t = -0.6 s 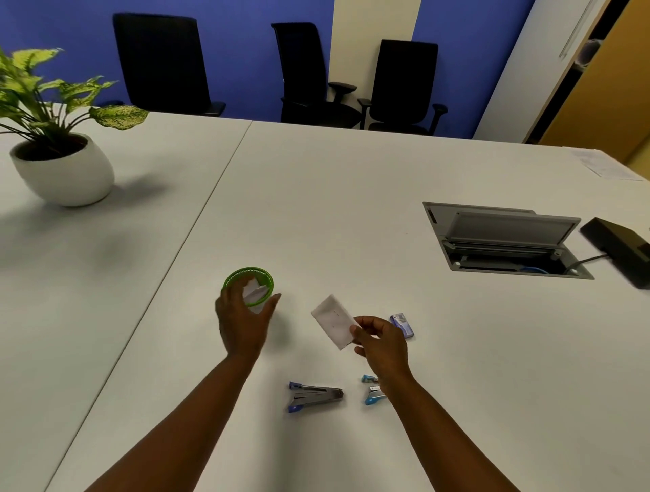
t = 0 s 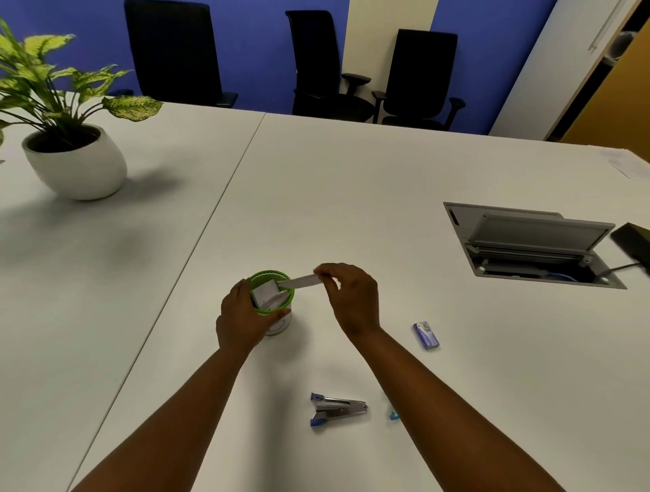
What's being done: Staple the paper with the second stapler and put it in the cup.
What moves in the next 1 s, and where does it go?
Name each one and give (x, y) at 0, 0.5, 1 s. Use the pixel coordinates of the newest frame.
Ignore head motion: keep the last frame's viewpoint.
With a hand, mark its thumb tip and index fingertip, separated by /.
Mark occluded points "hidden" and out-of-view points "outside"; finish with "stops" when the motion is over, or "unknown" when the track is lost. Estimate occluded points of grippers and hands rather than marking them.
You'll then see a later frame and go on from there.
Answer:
folded white paper: (301, 282) (271, 294) (268, 296)
right hand: (323, 273)/(316, 271) (281, 290)/(276, 287) (274, 300)/(261, 279)

